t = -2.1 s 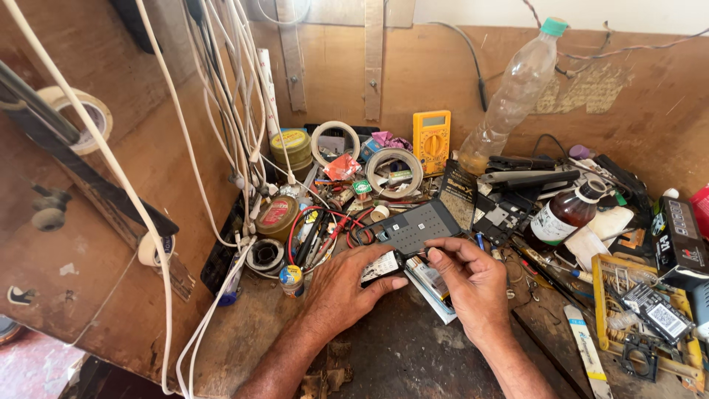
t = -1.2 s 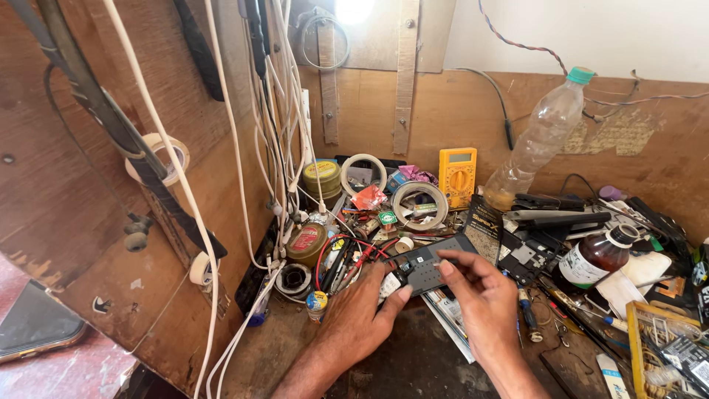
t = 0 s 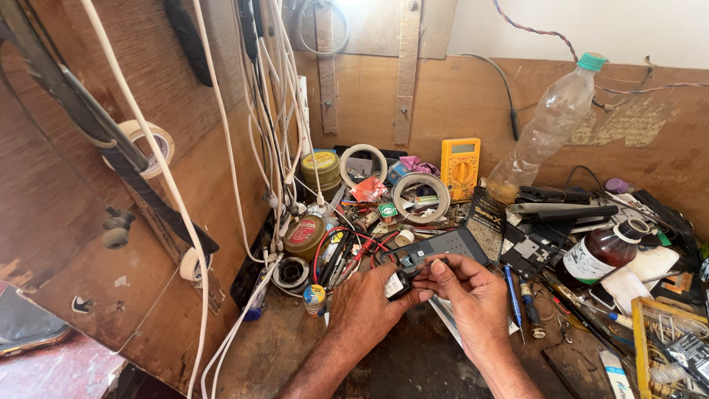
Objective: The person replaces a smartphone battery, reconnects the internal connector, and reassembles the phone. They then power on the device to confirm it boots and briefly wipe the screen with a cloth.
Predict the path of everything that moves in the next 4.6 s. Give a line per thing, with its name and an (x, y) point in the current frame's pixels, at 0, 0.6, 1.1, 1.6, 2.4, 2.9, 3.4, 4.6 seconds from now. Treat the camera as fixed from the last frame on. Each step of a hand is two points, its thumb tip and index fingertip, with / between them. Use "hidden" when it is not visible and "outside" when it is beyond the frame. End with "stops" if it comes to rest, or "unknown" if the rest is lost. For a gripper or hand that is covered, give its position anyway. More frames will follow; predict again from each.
white glue tube with black cap: (394, 286) (394, 286) (395, 286) (395, 286) (394, 285) (396, 287) (397, 290) (427, 323)
left hand: (431, 298)/(400, 285) (431, 298)/(400, 286) (432, 299)/(400, 286) (431, 299)/(400, 287) (431, 298)/(402, 286) (432, 301)/(399, 287) (433, 305)/(404, 283) (442, 343)/(421, 321)
right hand: (439, 266)/(427, 261) (439, 265)/(427, 261) (439, 265)/(428, 261) (438, 266)/(428, 261) (440, 268)/(428, 263) (439, 269)/(428, 265) (424, 279)/(416, 271) (451, 324)/(460, 329)

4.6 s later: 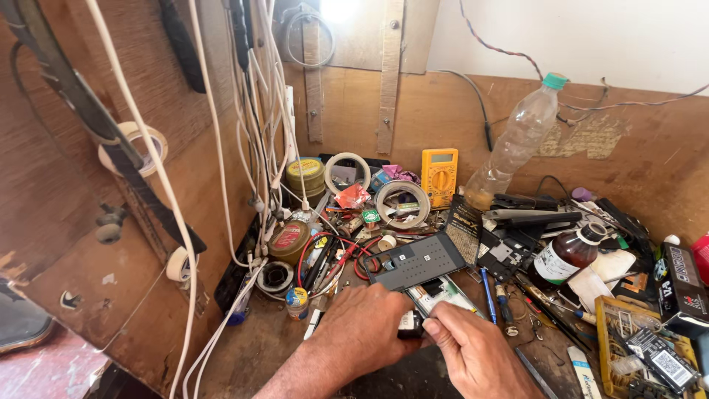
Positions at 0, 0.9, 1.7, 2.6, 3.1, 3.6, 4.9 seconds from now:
white glue tube with black cap: (408, 321) (421, 185) (402, 225) stops
turquoise phone back cover with dark inner side: (417, 262) (417, 262) (456, 253) (451, 266) (454, 274) (452, 277) (454, 262)
left hand: (422, 343)/(402, 322) (400, 202)/(409, 180) (456, 285)/(437, 236) (435, 296)/(425, 253) (434, 306)/(432, 253) (418, 307)/(435, 252) (427, 277)/(397, 215)
right hand: (431, 325)/(440, 330) (534, 333)/(536, 327) (525, 326)/(529, 324) (529, 320)/(534, 322) (525, 319)/(531, 321) (522, 319)/(529, 321) (471, 269)/(488, 247)

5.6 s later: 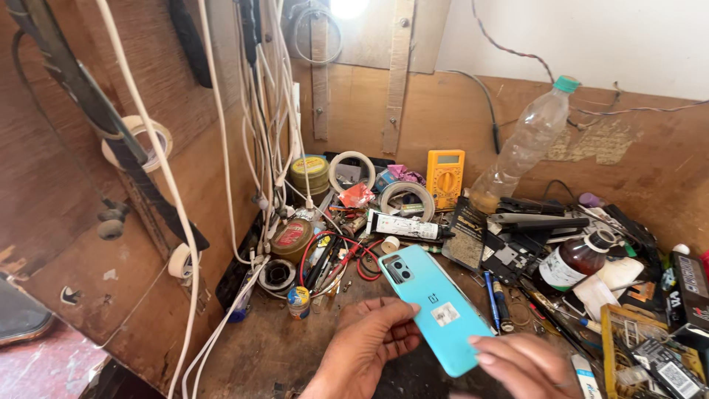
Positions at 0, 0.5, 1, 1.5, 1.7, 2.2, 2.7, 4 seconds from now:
turquoise phone back cover with dark inner side: (436, 308) (458, 299) (495, 285) (529, 280) (517, 285) (454, 270) (490, 266) (444, 277)
left hand: (410, 307)/(410, 310) (438, 308)/(435, 314) (389, 260)/(386, 251) (460, 314)/(459, 293) (456, 328)/(450, 295) (453, 337)/(449, 294) (481, 348)/(472, 299) (463, 352)/(455, 315)
right hand: (479, 378)/(491, 350) (450, 344)/(492, 287) (494, 320)/(540, 276) (523, 312)/(576, 283) (510, 316)/(554, 281) (471, 304)/(485, 275) (507, 296)/(514, 275) (450, 302)/(457, 281)

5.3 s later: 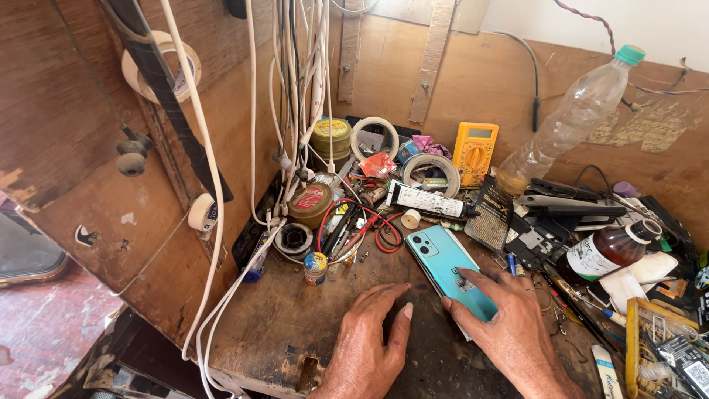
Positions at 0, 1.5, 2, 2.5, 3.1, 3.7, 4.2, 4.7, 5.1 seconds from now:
turquoise phone back cover with dark inner side: (453, 273) (460, 276) (471, 308) (469, 309) (471, 321) (474, 323) (479, 324) stops
smartphone body: (450, 276) (463, 278) (482, 305) (479, 305) (484, 317) (488, 320) (491, 322) stops
left hand: (405, 310)/(401, 288) (444, 269)/(452, 266) (454, 297)/(462, 282) (442, 239)/(456, 245) (446, 248)/(459, 259) (448, 282)/(460, 253) (452, 289)/(461, 256) (462, 298)/(465, 262) (471, 303)/(470, 272)
right hand: (449, 305)/(463, 270) (456, 314)/(497, 261) (489, 255)/(480, 254) (493, 262)/(485, 256) (487, 263)/(480, 263) (492, 264)/(486, 268) (493, 263)/(487, 267) (494, 269)/(489, 274) (494, 269)/(490, 275)

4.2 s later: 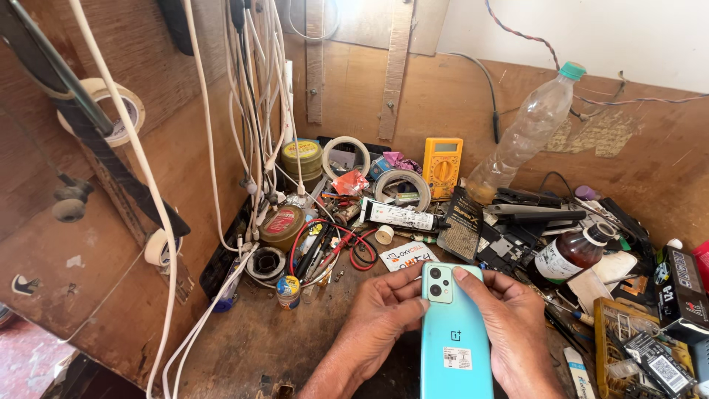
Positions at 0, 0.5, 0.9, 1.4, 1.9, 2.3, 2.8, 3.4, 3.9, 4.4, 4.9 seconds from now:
turquoise phone back cover with dark inner side: (455, 336) (455, 338) (456, 338) (446, 342) (443, 342) (445, 343) (446, 341) (446, 336) (424, 305) (426, 283) (416, 276)
smartphone body: (455, 336) (455, 338) (456, 338) (446, 342) (443, 342) (445, 343) (446, 341) (446, 336) (424, 305) (426, 283) (416, 276)
left hand: (427, 302)/(434, 268) (438, 310)/(439, 274) (446, 315)/(445, 283) (441, 308)/(437, 293) (432, 299)/(436, 285) (437, 302)/(440, 285) (442, 270)/(449, 271) (446, 270)/(448, 261) (400, 243)/(407, 239) (441, 267)/(442, 250) (428, 258)/(424, 236)
right hand: (465, 274)/(460, 277) (466, 279)/(463, 284) (467, 279)/(464, 285) (458, 283)/(458, 288) (452, 284)/(454, 286) (453, 286)/(453, 286) (479, 284)/(474, 275) (476, 272)/(470, 266) (451, 315)/(449, 307) (450, 298)/(452, 289) (449, 305)/(447, 301)

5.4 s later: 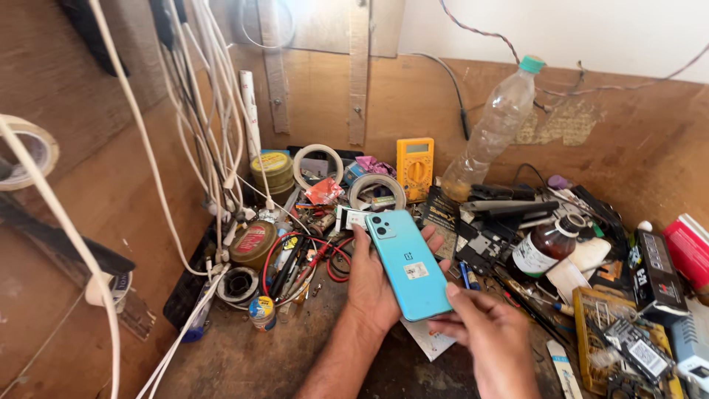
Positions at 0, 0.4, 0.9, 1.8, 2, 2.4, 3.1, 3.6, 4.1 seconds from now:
left hand: (355, 228)/(411, 221) (368, 239)/(412, 233) (374, 243)/(411, 239) (376, 241)/(413, 238) (375, 242)/(410, 238) (370, 236)/(416, 229) (383, 236)/(427, 236) (383, 236)/(429, 234) (381, 234)/(419, 236)
right hand: (454, 289)/(449, 286) (413, 330)/(419, 299) (415, 318)/(410, 289) (414, 325)/(411, 290) (416, 333)/(415, 305) (447, 326)/(440, 306) (422, 338)/(404, 317) (424, 344)/(402, 322) (397, 326)/(396, 283)

